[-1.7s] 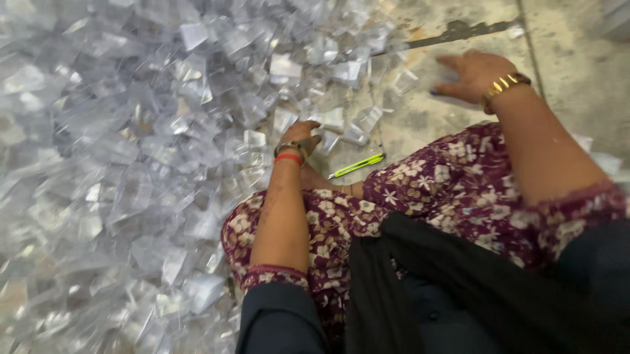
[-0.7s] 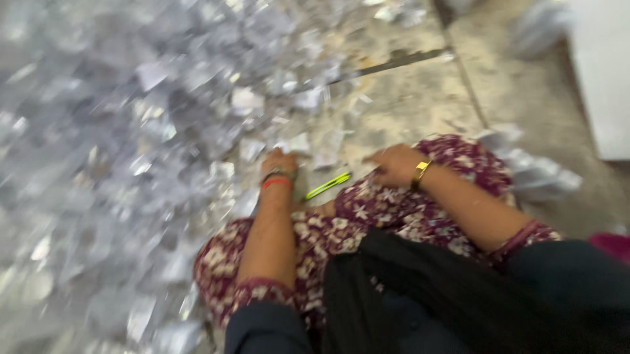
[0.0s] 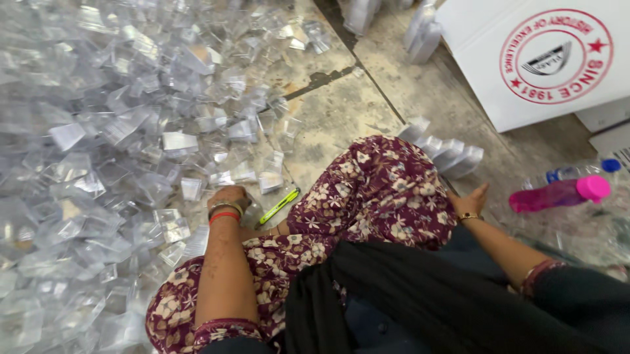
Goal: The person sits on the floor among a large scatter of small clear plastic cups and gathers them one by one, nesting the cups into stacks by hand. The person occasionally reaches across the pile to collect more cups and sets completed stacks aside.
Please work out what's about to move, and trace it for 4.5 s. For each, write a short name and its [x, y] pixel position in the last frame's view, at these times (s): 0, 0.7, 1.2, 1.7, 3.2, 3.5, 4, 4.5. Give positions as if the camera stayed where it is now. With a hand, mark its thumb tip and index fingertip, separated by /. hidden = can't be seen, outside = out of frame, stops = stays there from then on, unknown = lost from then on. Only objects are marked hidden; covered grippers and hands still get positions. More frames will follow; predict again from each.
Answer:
stack of nested clear cups: hidden hidden hidden [274, 162] [281, 156] [299, 147] [301, 162] [291, 162]
bunch of clear cup stacks: [431, 147] [403, 105] [392, 86] stops
tall clear cup stack: [465, 162] [450, 102] [444, 104] stops
left hand: [250, 201]/[245, 195] [237, 208]/[236, 206] [244, 204]/[242, 202] [262, 173]/[267, 163] [266, 163]/[266, 156] [255, 163]/[253, 152] [248, 174]/[247, 168] [281, 155]/[282, 164]
right hand: [436, 177]/[494, 161] [382, 130]/[437, 103] [386, 109]/[397, 113] [275, 173]/[261, 148] [286, 165]/[276, 142] [294, 142]/[293, 129] [286, 139]/[288, 142] [281, 164]/[269, 140]

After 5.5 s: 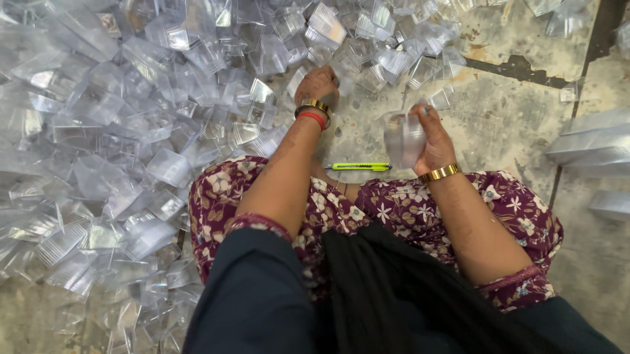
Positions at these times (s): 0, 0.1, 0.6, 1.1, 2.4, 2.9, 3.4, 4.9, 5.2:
stack of nested clear cups: [404, 140] [401, 144] [399, 145] [399, 138] [398, 141] [388, 141] [391, 137] [388, 141] [388, 144]
left hand: [333, 82]/[335, 79] [349, 80]/[349, 77] [376, 107]/[376, 108] [373, 93]/[374, 99] [339, 107]/[333, 96] [364, 101]/[366, 97] [369, 112]/[383, 105] [373, 110]/[366, 108] [365, 98]/[362, 96]
right hand: [419, 114]/[416, 110] [412, 117]/[410, 117] [393, 127]/[399, 101] [397, 125]/[402, 102] [400, 117]/[396, 113] [389, 128]/[389, 117] [390, 138]/[402, 100] [386, 138]/[396, 105] [385, 137]/[394, 104]

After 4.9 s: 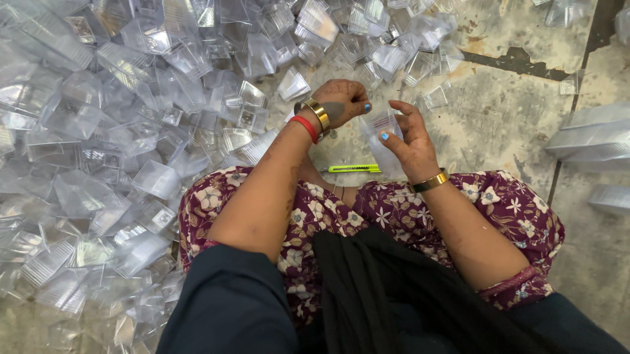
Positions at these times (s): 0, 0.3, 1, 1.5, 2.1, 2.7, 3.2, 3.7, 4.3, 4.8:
stack of nested clear cups: [385, 141] [385, 143] [380, 143] [340, 126] [338, 130] [360, 117] [370, 136] [364, 156] [378, 155] [387, 154]
left hand: [369, 108]/[361, 105] [360, 95]/[357, 93] [347, 76]/[347, 74] [274, 63]/[264, 34] [510, 306]/[570, 271] [262, 49]/[255, 30] [300, 118]/[291, 106] [352, 111]/[349, 123] [297, 86]/[304, 63] [296, 98]/[294, 87]
right hand: [382, 137]/[392, 103] [382, 136]/[390, 102] [378, 142]/[383, 120] [328, 132]/[338, 100] [335, 140]/[343, 100] [357, 122]/[371, 96] [370, 126]/[378, 101] [356, 139]/[358, 117] [399, 120]/[374, 115] [417, 110]/[379, 117]

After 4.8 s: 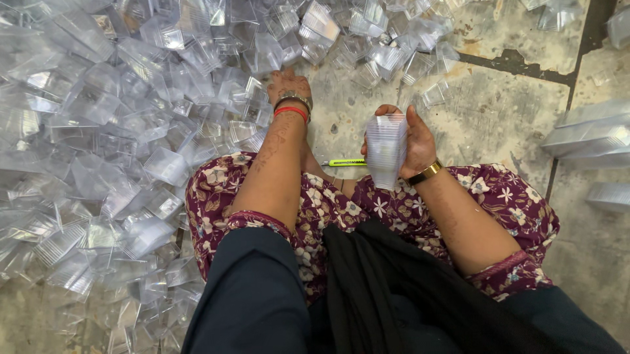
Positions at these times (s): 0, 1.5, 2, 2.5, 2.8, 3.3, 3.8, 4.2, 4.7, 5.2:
stack of nested clear cups: [386, 149] [428, 100] [374, 140] [410, 107] [432, 93] [385, 123] [380, 134] [411, 102] [398, 111] [373, 132]
left hand: [300, 99]/[298, 89] [367, 133]/[369, 111] [372, 96]/[369, 109] [391, 127]/[388, 93] [373, 133]/[374, 92] [338, 55]/[335, 59] [372, 80]/[376, 90] [395, 127]/[386, 88] [343, 51]/[336, 59] [371, 75]/[369, 101]
right hand: [414, 106]/[378, 114] [422, 113]/[463, 73] [376, 156]/[398, 88] [404, 123]/[433, 88] [430, 107]/[463, 86] [390, 138]/[404, 88] [388, 147]/[407, 83] [404, 125]/[436, 85] [400, 126]/[422, 81] [382, 147]/[404, 83]

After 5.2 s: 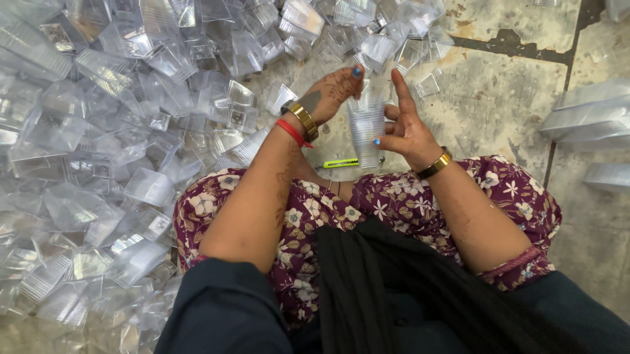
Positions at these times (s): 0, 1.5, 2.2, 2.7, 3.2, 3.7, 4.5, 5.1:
stack of nested clear cups: [366, 128] [375, 121] [404, 91] [373, 122] [402, 93] [419, 82] [364, 129] [410, 87]
left hand: [360, 69]/[360, 94] [375, 88]/[367, 73] [349, 67]/[332, 59] [368, 85]/[362, 87] [386, 128]/[373, 82] [361, 134]/[365, 104] [366, 76]/[342, 112] [385, 124]/[374, 90]
right hand: [377, 143]/[396, 73] [385, 130]/[394, 77] [412, 107]/[433, 64] [387, 142]/[392, 76] [406, 108]/[427, 66] [424, 94]/[454, 62] [380, 145]/[387, 80] [414, 100]/[446, 68]

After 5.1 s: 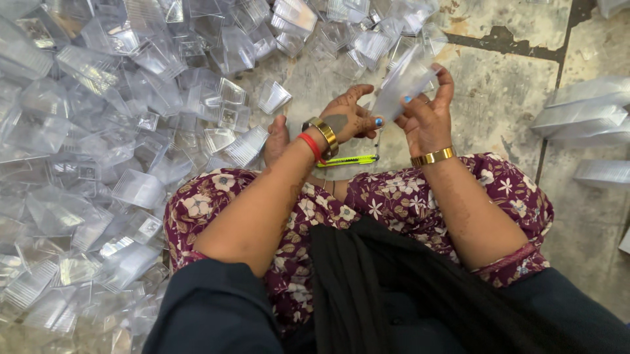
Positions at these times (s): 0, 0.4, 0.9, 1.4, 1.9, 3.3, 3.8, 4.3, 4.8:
stack of nested clear cups: [404, 85] [424, 75] [385, 103] [371, 129] [419, 77] [419, 77] [411, 79] [429, 76] [424, 75]
left hand: [379, 121]/[368, 87] [376, 124]/[376, 89] [343, 59]/[337, 71] [352, 102]/[357, 99] [377, 110]/[365, 84] [372, 115]/[367, 72] [389, 120]/[387, 73] [380, 105]/[372, 71] [377, 112]/[389, 66]
right hand: [408, 98]/[440, 65] [425, 90]/[463, 64] [396, 111]/[409, 72] [388, 134]/[379, 81] [420, 92]/[447, 65] [429, 90]/[443, 59] [417, 96]/[438, 68] [442, 88]/[449, 64] [436, 88]/[450, 58]

